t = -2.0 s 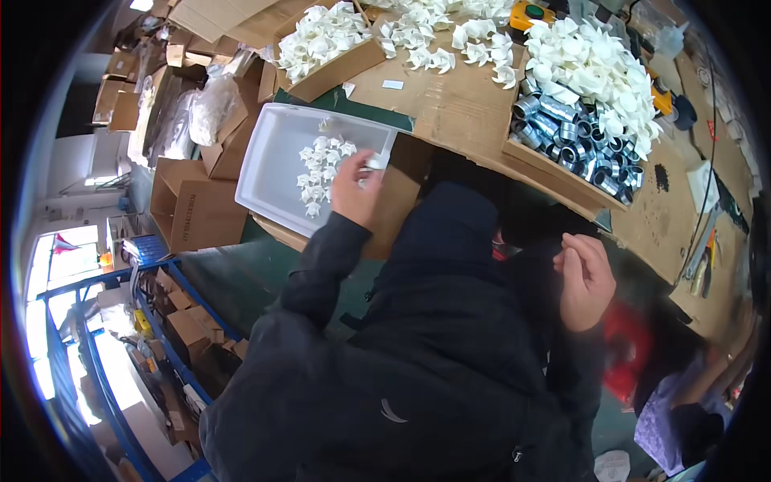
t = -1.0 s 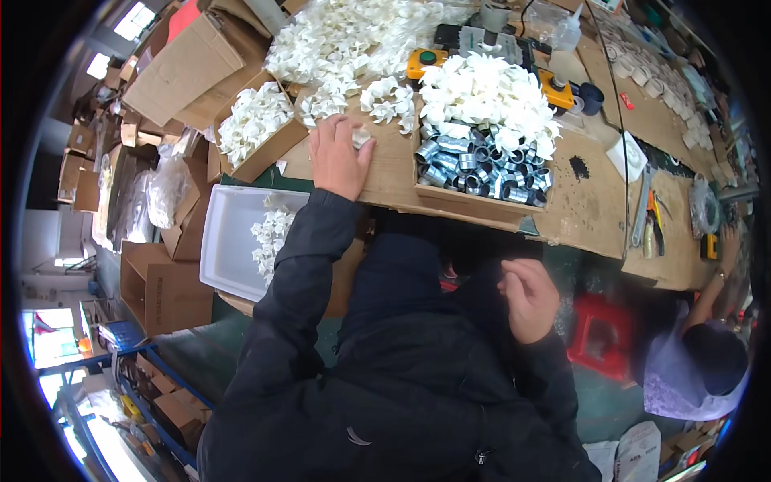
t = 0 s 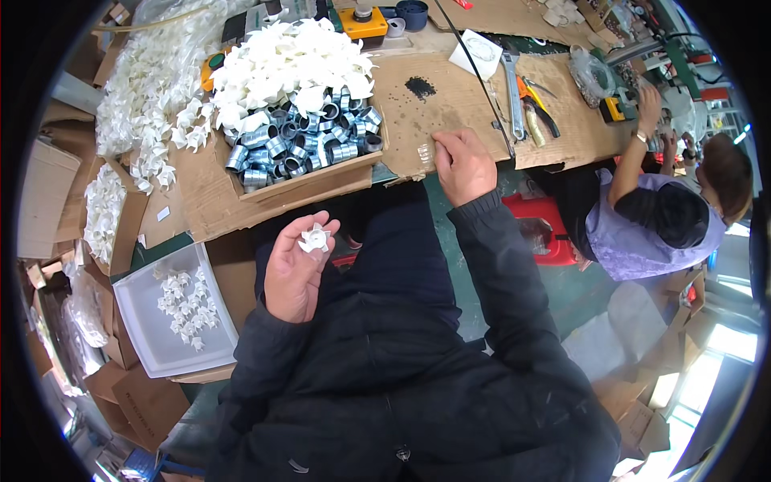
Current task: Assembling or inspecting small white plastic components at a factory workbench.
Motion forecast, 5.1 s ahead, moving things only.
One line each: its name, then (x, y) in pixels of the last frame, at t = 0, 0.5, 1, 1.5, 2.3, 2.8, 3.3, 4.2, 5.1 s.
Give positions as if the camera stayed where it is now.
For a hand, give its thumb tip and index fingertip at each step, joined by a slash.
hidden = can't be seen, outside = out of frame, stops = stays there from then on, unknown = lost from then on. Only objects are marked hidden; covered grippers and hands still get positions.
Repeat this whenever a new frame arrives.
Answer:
white plastic component: (316, 239) (342, 232) (376, 210) (371, 214) (369, 216) (324, 247) hidden hidden hidden
white plastic component: hidden hidden hidden hidden hidden (165, 177) (165, 177) (172, 174) (161, 209)
left hand: (318, 247)/(311, 218) (345, 244)/(338, 201) (382, 228)/(370, 185) (381, 232)/(367, 185) (379, 235)/(365, 190) (329, 261)/(323, 231) (188, 299)/(172, 291) (177, 182)/(170, 170) (167, 205)/(161, 191)
right hand: (440, 145)/(439, 137) (440, 144)/(437, 136) (443, 168)/(427, 162) (401, 206)/(381, 201) (393, 224)/(378, 217) (371, 239)/(355, 231) (365, 240)/(350, 233) (379, 241)/(367, 232) (457, 134)/(454, 126)

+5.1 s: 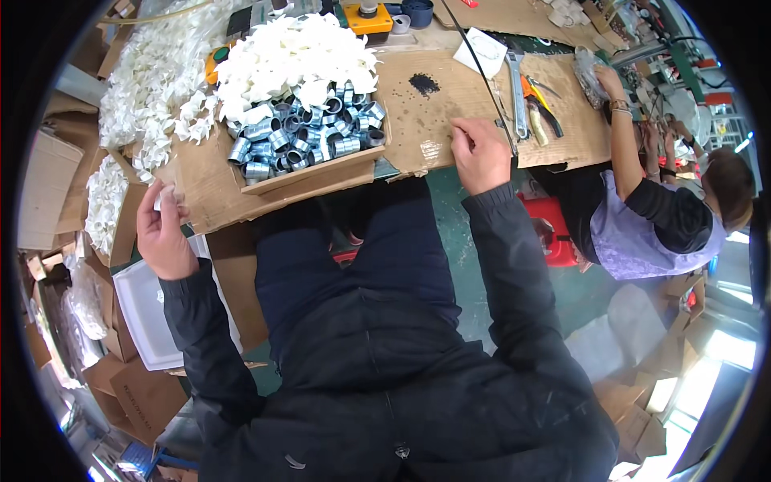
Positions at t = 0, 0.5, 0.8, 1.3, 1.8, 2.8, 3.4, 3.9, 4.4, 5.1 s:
white plastic component: (161, 201) (270, 230) (316, 227) (344, 213) (370, 211) (373, 215) (402, 183) (397, 190) (395, 191) (365, 214)
left hand: (168, 198)/(162, 183) (272, 237)/(264, 202) (319, 237)/(313, 193) (343, 223)/(339, 178) (373, 225)/(369, 186) (376, 227)/(372, 191) (410, 201)/(399, 159) (403, 207)/(392, 164) (401, 208)/(389, 164) (376, 223)/(369, 187)
right hand: (459, 131)/(456, 123) (450, 130)/(447, 123) (449, 128)/(446, 122) (454, 129)/(450, 124) (473, 137)/(469, 129) (466, 137)/(462, 129) (453, 163)/(435, 154) (424, 183)/(406, 180) (418, 188)/(402, 182) (389, 204)/(378, 197)

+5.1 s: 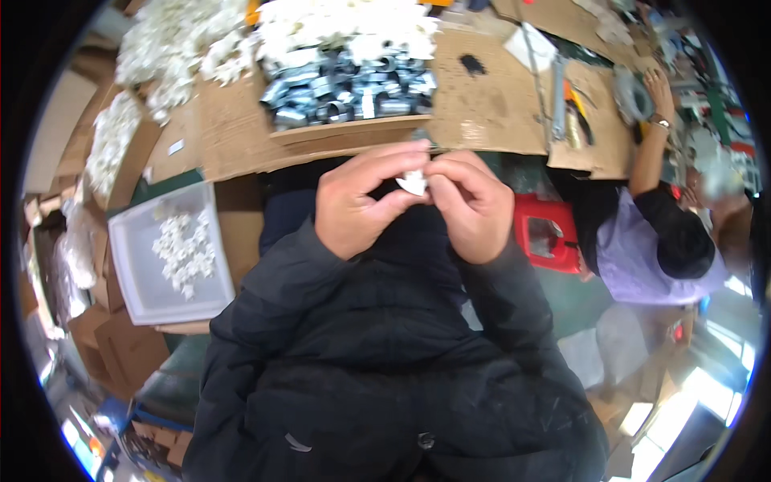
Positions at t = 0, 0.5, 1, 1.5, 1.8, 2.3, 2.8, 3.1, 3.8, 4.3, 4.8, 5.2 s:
white plastic component: (413, 182) (235, 213) hidden hidden hidden hidden hidden hidden hidden hidden hidden hidden
white plastic component: hidden hidden hidden hidden (224, 78) (242, 118) (271, 174) (354, 194) (380, 186) (404, 171) (437, 157) (436, 157)
left hand: (421, 194)/(423, 155) (246, 223)/(233, 205) (206, 205)/(189, 185) (221, 76)/(225, 43) (224, 87)/(219, 68) (220, 108)/(220, 92) (249, 173)/(257, 162) (340, 194)/(344, 178) (371, 191)/(372, 178) (396, 177)/(395, 156) (435, 165)/(434, 131) (440, 172)/(434, 132)
right hand: (438, 177)/(428, 168) (430, 189)/(418, 179) (417, 196)/(404, 184) (442, 204)/(432, 193) (435, 199)/(425, 188) (448, 194)/(439, 181) (519, 125)/(517, 114) (501, 116)/(499, 110) (494, 117)/(490, 111) (494, 117)/(491, 112) (513, 126)/(499, 118) (467, 158)/(448, 150)

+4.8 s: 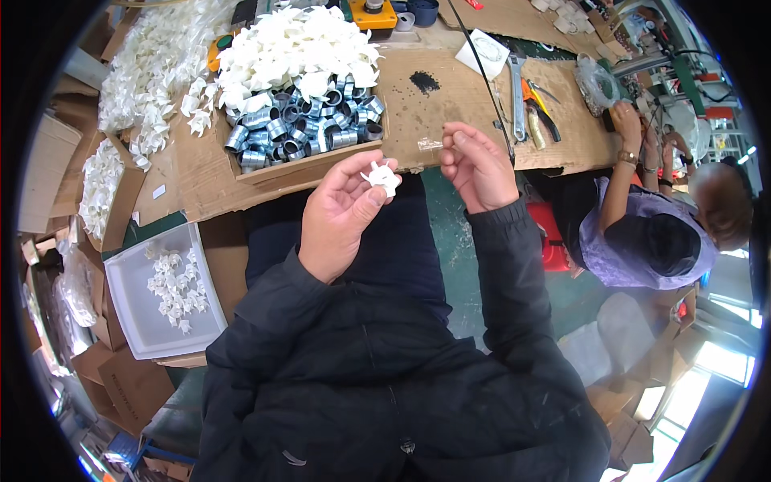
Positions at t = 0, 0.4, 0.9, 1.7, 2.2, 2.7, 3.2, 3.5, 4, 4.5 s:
white plastic component: (382, 180) (381, 180) (379, 184) (368, 191) (267, 238) hidden hidden hidden hidden hidden
white plastic component: hidden hidden hidden hidden hidden hidden hidden (203, 129) (204, 151) (196, 170)
left hand: (378, 188)/(377, 154) (385, 194)/(376, 155) (385, 199)/(375, 158) (373, 207)/(364, 165) (276, 245)/(260, 220) (183, 297)/(169, 284) (206, 134)/(194, 115) (202, 135)/(197, 120) (205, 158)/(200, 136) (206, 169)/(199, 152)
right hand: (459, 134)/(445, 129) (412, 176)/(393, 170) (406, 182)/(388, 175) (390, 198)/(379, 189) (381, 216)/(365, 208) (383, 208)/(367, 199) (469, 172)/(461, 159) (529, 98)/(524, 88) (505, 63)/(500, 57) (510, 67)/(504, 61)

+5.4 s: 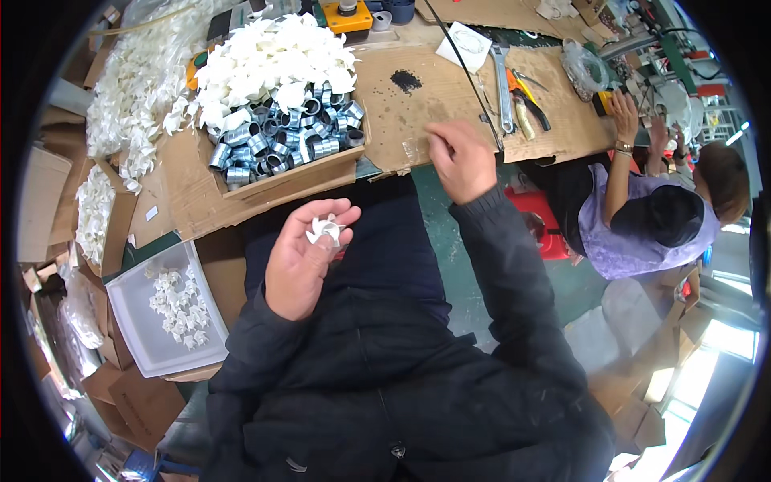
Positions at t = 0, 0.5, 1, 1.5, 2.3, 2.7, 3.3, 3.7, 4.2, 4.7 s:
white plastic component: (325, 231) (319, 240) (338, 234) (338, 225) (333, 225) (333, 228) (221, 256) hidden hidden hidden
bunch of white plastic components: hidden hidden hidden hidden hidden hidden (136, 157) (136, 157) (135, 142) (152, 183)
left hand: (329, 235)/(334, 206) (333, 243)/(334, 215) (343, 245)/(332, 194) (345, 239)/(337, 199) (339, 243)/(328, 200) (337, 248)/(327, 206) (232, 263)/(215, 245) (177, 295)/(155, 286) (162, 132)/(132, 120) (184, 147)/(171, 129)
right hand: (436, 137)/(431, 129) (418, 115)/(414, 110) (423, 120)/(418, 110) (370, 211)/(352, 211) (357, 225)/(341, 220) (355, 233)/(342, 226) (361, 227)/(346, 221) (353, 232)/(340, 226) (367, 234)/(355, 229) (359, 239)/(347, 234)

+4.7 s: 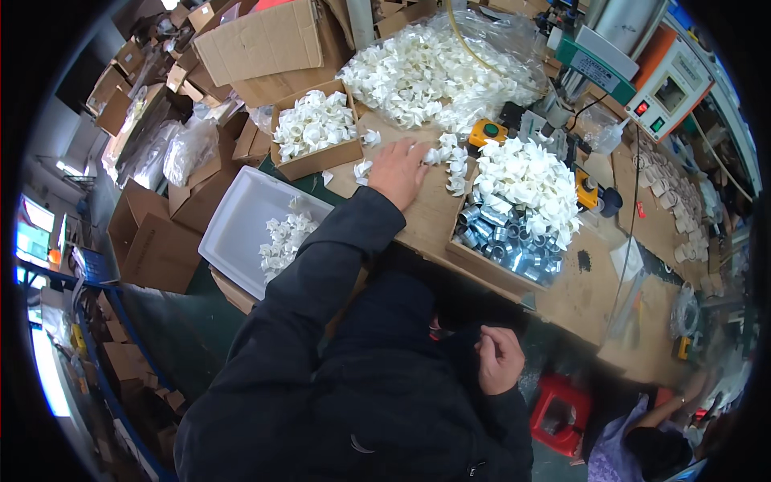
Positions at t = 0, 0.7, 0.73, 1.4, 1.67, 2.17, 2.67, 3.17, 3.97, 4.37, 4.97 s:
bunch of white plastic components: (451, 159) (453, 155) (451, 157) (422, 181) stops
white plastic component: hidden hidden hidden hidden hidden hidden (380, 196) (351, 192) (474, 303) (510, 315) (503, 319)
left hand: (424, 168)/(427, 146) (462, 179)/(461, 165) (459, 180)/(457, 169) (411, 194)/(407, 176) (405, 201)/(404, 181) (395, 207)/(390, 181) (381, 205)/(378, 185) (350, 202)/(354, 186) (468, 310)/(476, 282) (504, 326)/(515, 294) (500, 332)/(511, 300)
right hand: (487, 338)/(484, 329) (488, 339)/(484, 331) (488, 339)/(484, 331) (485, 339)/(482, 330) (485, 339)/(482, 330) (485, 338)/(482, 329) (487, 339)/(484, 330) (567, 316)/(570, 308) (569, 305)/(570, 298) (536, 327)/(529, 316) (517, 329)/(510, 318)

